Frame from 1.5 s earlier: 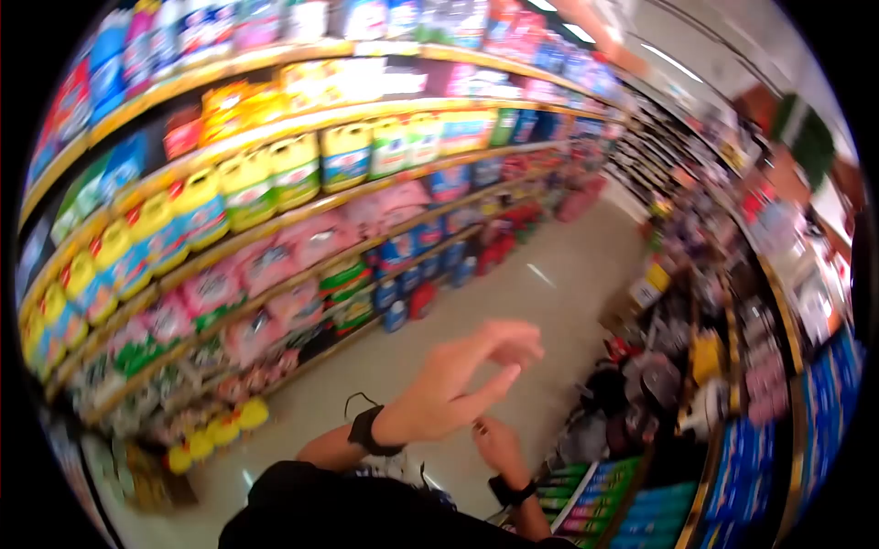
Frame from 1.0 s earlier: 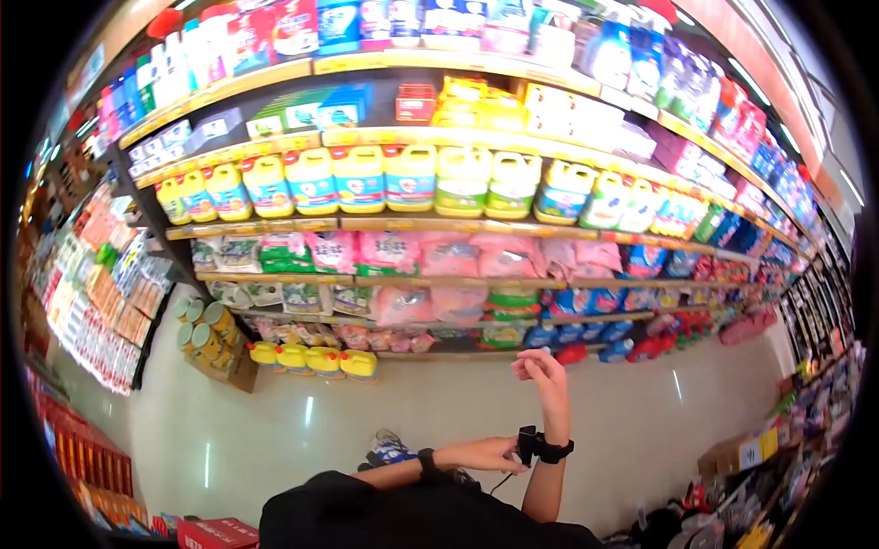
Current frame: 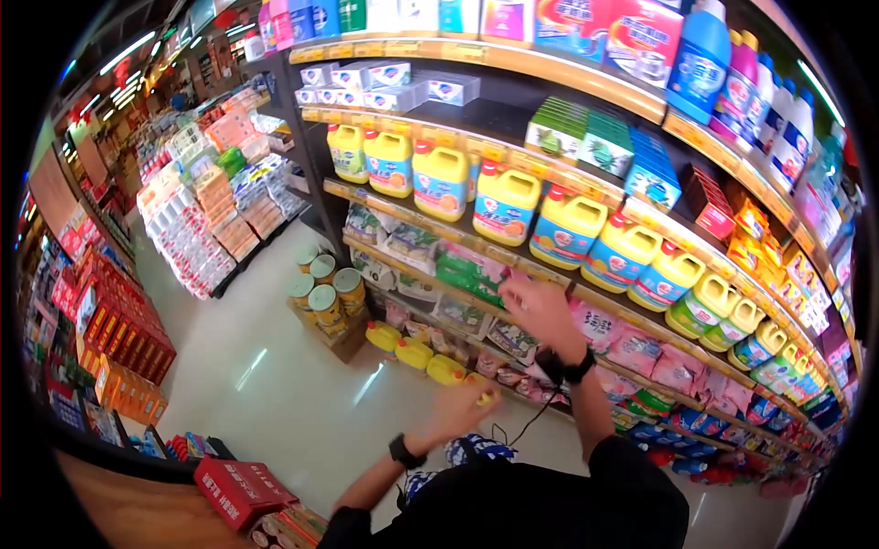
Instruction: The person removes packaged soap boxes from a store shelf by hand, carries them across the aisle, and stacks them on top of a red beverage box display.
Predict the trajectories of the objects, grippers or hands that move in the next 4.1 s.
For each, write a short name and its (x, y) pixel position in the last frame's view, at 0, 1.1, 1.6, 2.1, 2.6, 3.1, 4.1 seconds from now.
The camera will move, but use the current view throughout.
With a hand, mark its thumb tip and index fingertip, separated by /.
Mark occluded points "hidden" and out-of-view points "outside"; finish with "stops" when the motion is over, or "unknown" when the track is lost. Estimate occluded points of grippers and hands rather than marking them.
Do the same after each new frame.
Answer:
pale blue and white soap box: (445, 91) (446, 81) (408, 124) (227, 284) (162, 328) (135, 306) (99, 314)
left hand: (499, 400)/(493, 392) (452, 113)/(450, 101) (404, 129)/(403, 121) (227, 291)/(230, 279) (169, 332)/(165, 332) (140, 313)/(137, 311) (100, 319)/(99, 318)
right hand: (507, 298)/(505, 294) (464, 101)/(460, 87) (404, 124)/(402, 106) (236, 282)/(231, 275) (165, 314)/(157, 320) (137, 296)/(133, 298) (102, 307)/(99, 309)

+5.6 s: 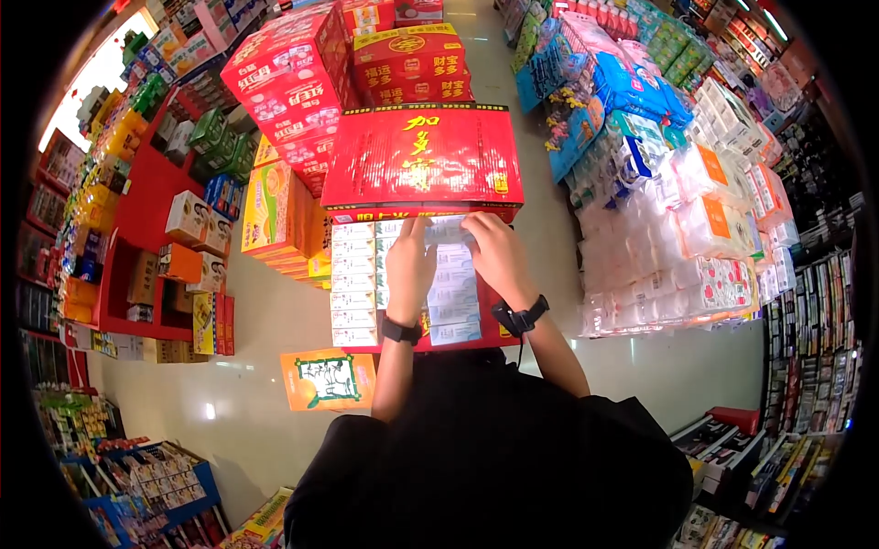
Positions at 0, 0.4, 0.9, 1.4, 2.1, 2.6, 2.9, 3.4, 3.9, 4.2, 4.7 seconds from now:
left hand: (432, 247)/(428, 227) (433, 224)/(429, 207) (431, 226)/(427, 208) (429, 266)/(424, 249) (405, 377)/(397, 365) (452, 462)/(441, 457) (425, 477)/(416, 471) (343, 538)/(340, 537) (302, 544)/(304, 543) (275, 536)/(278, 537) (260, 543)/(265, 544)
right hand: (476, 240)/(467, 227) (472, 225)/(466, 209) (472, 229)/(464, 211) (509, 272)/(510, 254) (785, 245)/(801, 200) (832, 259)/(848, 195) outside outside (170, 545)/(159, 529) (134, 516)/(126, 500) (122, 526)/(114, 512)

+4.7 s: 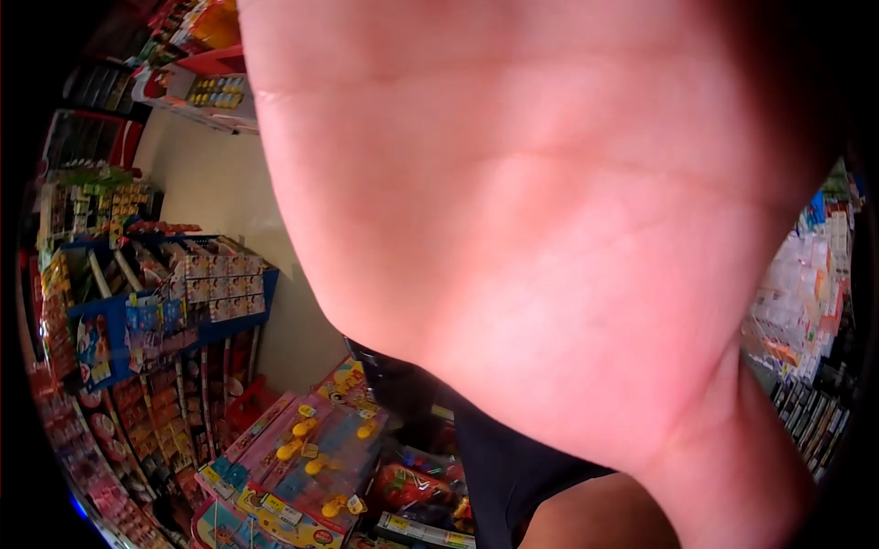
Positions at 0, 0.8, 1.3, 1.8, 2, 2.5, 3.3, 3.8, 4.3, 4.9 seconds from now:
left hand: (432, 395)/(431, 396) (414, 393)/(417, 395) (414, 375)/(418, 376) (463, 367)/(467, 365) (521, 355)/(523, 351) (592, 315)/(591, 308) (687, 385)/(684, 384) (707, 466)/(704, 467) (695, 507)/(692, 509) outside
right hand: (444, 416)/(415, 362) (225, 365)/(200, 320) (198, 335)/(175, 292) (251, 465)/(209, 454) outside unknown

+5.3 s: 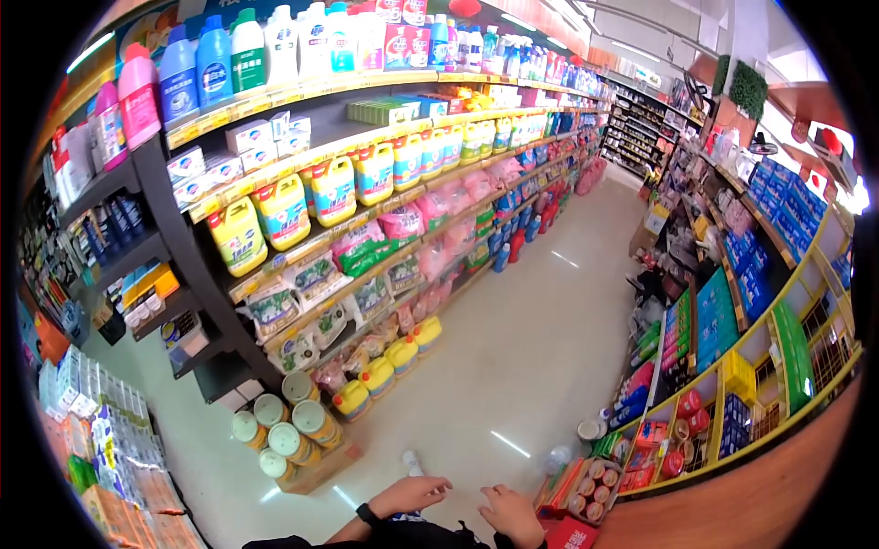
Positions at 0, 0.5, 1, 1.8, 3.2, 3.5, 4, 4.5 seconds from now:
pale blue and white soap box: (299, 126) (299, 126) (299, 126) hidden (348, 257) (365, 427) outside outside
left hand: (444, 495)/(449, 485) (445, 334)/(449, 321) (362, 168)/(358, 154) (301, 129)/(288, 118) (353, 274)/(334, 260) (377, 431)/(356, 441) outside outside
right hand: (483, 505)/(488, 488) (463, 350)/(461, 336) (371, 169)/(370, 163) (301, 119)/(292, 113) (363, 252)/(353, 236) (370, 413)/(350, 417) outside outside

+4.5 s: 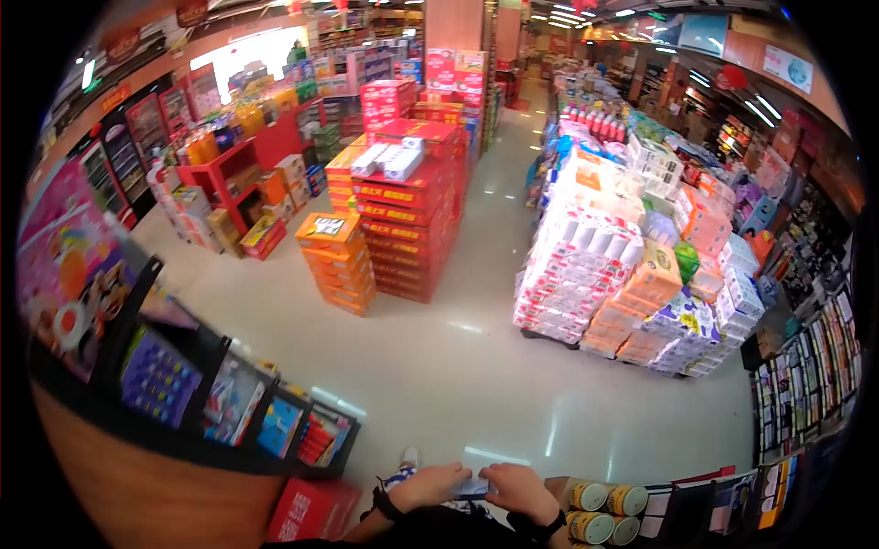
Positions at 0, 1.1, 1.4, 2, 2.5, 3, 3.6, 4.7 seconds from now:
pale blue and white soap box: (472, 487) (433, 261) (423, 217) (414, 180) (407, 157) stops
left hand: (457, 492)/(466, 479) (423, 251)/(425, 246) (414, 206)/(417, 197) (404, 167)/(406, 159) (399, 146)/(396, 138) (404, 143)/(403, 139) (386, 152)/(385, 153) (408, 175)/(406, 177)
right hand: (488, 491)/(487, 482) (445, 244)/(440, 237) (435, 201)/(430, 196) (420, 168)/(419, 161) (411, 150)/(413, 141) (416, 145)/(419, 139) (414, 151)/(416, 150) (421, 181)/(425, 185)

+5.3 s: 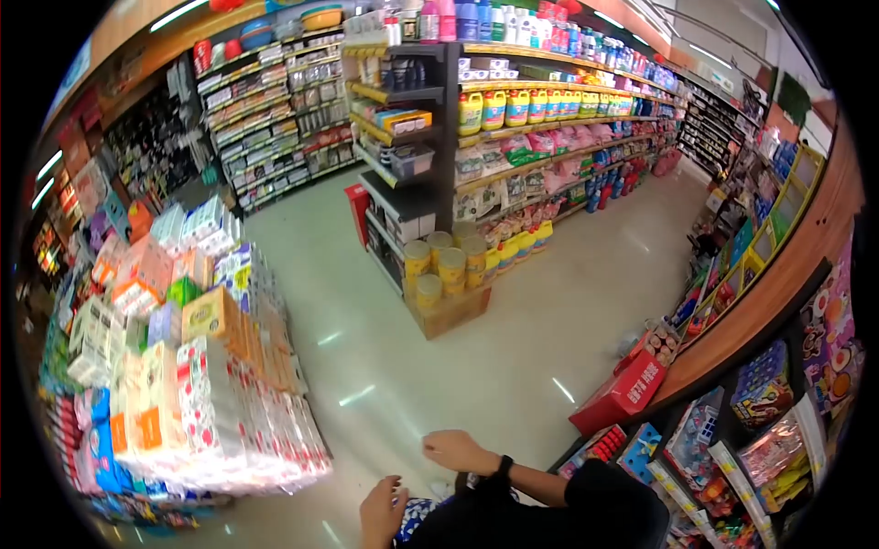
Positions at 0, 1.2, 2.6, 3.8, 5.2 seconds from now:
pale blue and white soap box: hidden hidden (514, 63) (492, 65) hidden
left hand: (405, 490)/(396, 478) (521, 286)/(523, 284) (557, 125)/(558, 123) (484, 84)/(478, 79) (494, 61)/(488, 56)
right hand: (425, 451)/(430, 450) (538, 296)/(540, 298) (560, 139)/(556, 137) (498, 67)/(492, 61) (502, 72)/(493, 63)

